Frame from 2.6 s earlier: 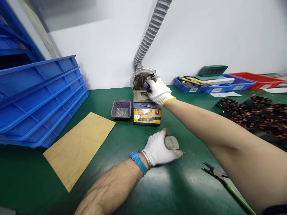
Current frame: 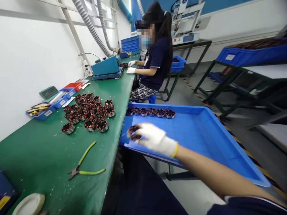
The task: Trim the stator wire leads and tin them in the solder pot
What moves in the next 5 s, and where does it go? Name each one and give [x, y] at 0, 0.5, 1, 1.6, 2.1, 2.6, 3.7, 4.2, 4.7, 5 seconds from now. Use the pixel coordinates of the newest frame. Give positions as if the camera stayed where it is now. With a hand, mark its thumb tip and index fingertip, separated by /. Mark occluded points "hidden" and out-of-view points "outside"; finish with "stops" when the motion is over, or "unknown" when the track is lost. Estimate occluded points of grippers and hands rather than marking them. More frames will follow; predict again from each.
copper-wound stator: [134, 133] [185, 115] [181, 113] hidden hidden hidden hidden hidden hidden hidden
copper-wound stator: [102, 125] [102, 125] [102, 125] [91, 146] outside outside outside outside outside outside
right hand: [135, 140]/[133, 136] [182, 118]/[185, 118] [153, 116]/[152, 109] [96, 150]/[96, 147] [81, 203]/[78, 181] [71, 212]/[71, 205] [72, 204]/[77, 202] [75, 200]/[77, 200] [80, 196]/[78, 205] [76, 206]/[86, 206]

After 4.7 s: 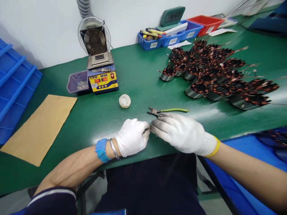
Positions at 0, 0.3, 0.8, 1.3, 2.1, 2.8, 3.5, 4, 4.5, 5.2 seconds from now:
copper-wound stator: [146, 131] [146, 133] [147, 133] [147, 134] [147, 134] [136, 124] stops
green-handled cutting pliers: [161, 112] [161, 112] [161, 112] [161, 112] [161, 112] [167, 115] [158, 137] [155, 137] stops
left hand: [147, 130]/[146, 133] [148, 132]/[146, 135] [148, 132]/[147, 135] [148, 133]/[147, 135] [148, 132]/[147, 135] [138, 123]/[139, 127] stops
right hand: [159, 131]/[150, 132] [151, 132]/[153, 139] [152, 132]/[155, 141] [151, 131]/[156, 142] [155, 131]/[158, 139] [172, 121]/[173, 118] [162, 155]/[149, 144] [155, 150]/[145, 140] [155, 152]/[148, 142] [156, 148]/[145, 131]

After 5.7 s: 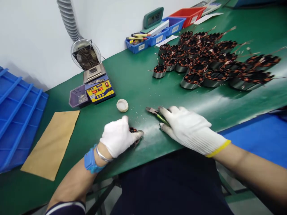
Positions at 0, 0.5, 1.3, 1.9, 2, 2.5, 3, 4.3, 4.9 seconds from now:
copper-wound stator: [133, 131] [137, 134] [138, 132] [139, 132] [139, 132] [141, 133] [141, 133] [137, 132] [141, 137]
left hand: [137, 132]/[127, 120] [137, 134]/[136, 135] [138, 132]/[139, 134] [139, 131]/[139, 134] [139, 131]/[139, 134] [140, 132]/[140, 135] [142, 132]/[141, 136] [136, 131]/[137, 123] [140, 137]/[141, 135]
right hand: [163, 122]/[162, 109] [143, 130]/[143, 132] [144, 131]/[143, 131] [148, 131]/[143, 129] [145, 130]/[143, 133] [146, 131]/[145, 135] [146, 130]/[148, 137] [152, 149]/[152, 142] [145, 134]/[145, 136]

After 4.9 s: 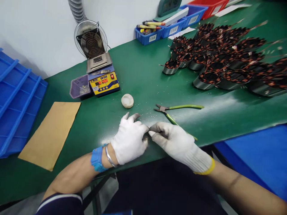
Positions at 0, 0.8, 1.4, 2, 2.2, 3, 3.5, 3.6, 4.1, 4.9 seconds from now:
copper-wound stator: [145, 136] [144, 131] [145, 132] [147, 135] [147, 134] [147, 134] [143, 133] [135, 135] [134, 133] [143, 134]
left hand: [145, 135]/[145, 133] [145, 130]/[146, 134] [147, 132]/[146, 136] [148, 134]/[147, 138] [148, 134]/[148, 137] [148, 134]/[148, 137] [144, 136]/[143, 132] [140, 141]/[142, 127] [143, 144]/[140, 123] [145, 133]/[145, 136]
right hand: [150, 133]/[150, 135] [150, 130]/[150, 132] [152, 130]/[151, 135] [153, 132]/[155, 138] [158, 134]/[152, 132] [154, 134]/[155, 137] [165, 139]/[163, 136] [154, 152]/[152, 141] [149, 141]/[146, 141] [152, 133]/[151, 133]

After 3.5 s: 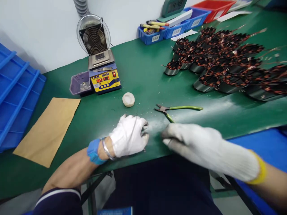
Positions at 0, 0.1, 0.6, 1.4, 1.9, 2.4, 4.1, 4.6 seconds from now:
copper-wound stator: [143, 131] [136, 134] [135, 131] [144, 132] [144, 132] [145, 134] [139, 130] [142, 132]
left hand: [144, 135]/[144, 131] [140, 140]/[143, 126] [144, 142]/[141, 122] [145, 131]/[146, 134] [145, 131]/[146, 135] [146, 133]/[147, 136] [144, 133]/[146, 125] [144, 130]/[146, 132]
right hand: [165, 138]/[163, 136] [154, 151]/[152, 140] [149, 140]/[145, 139] [153, 132]/[151, 132] [155, 136]/[150, 132] [162, 133]/[153, 133] [181, 131]/[183, 105] [174, 114]/[173, 103]

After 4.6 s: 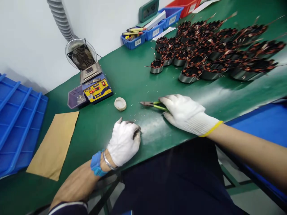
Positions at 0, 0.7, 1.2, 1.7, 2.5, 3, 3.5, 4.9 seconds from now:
copper-wound stator: [136, 133] [136, 133] [137, 136] [137, 137] [130, 140] [131, 140] [130, 139] [131, 134]
green-handled cutting pliers: [157, 105] [158, 144] [161, 139] [155, 138] [147, 128] [147, 130] hidden [159, 111]
left hand: [137, 131]/[139, 132] [137, 130]/[139, 132] [138, 133]/[140, 136] [138, 135]/[141, 138] [126, 125]/[128, 127] [128, 125]/[129, 129] [134, 147]/[127, 136] [134, 142]/[127, 135]
right hand: [163, 110]/[162, 100] [164, 165]/[155, 157] [161, 155]/[149, 141] [162, 152]/[147, 141] [149, 142]/[141, 133] [149, 143]/[142, 135] unknown

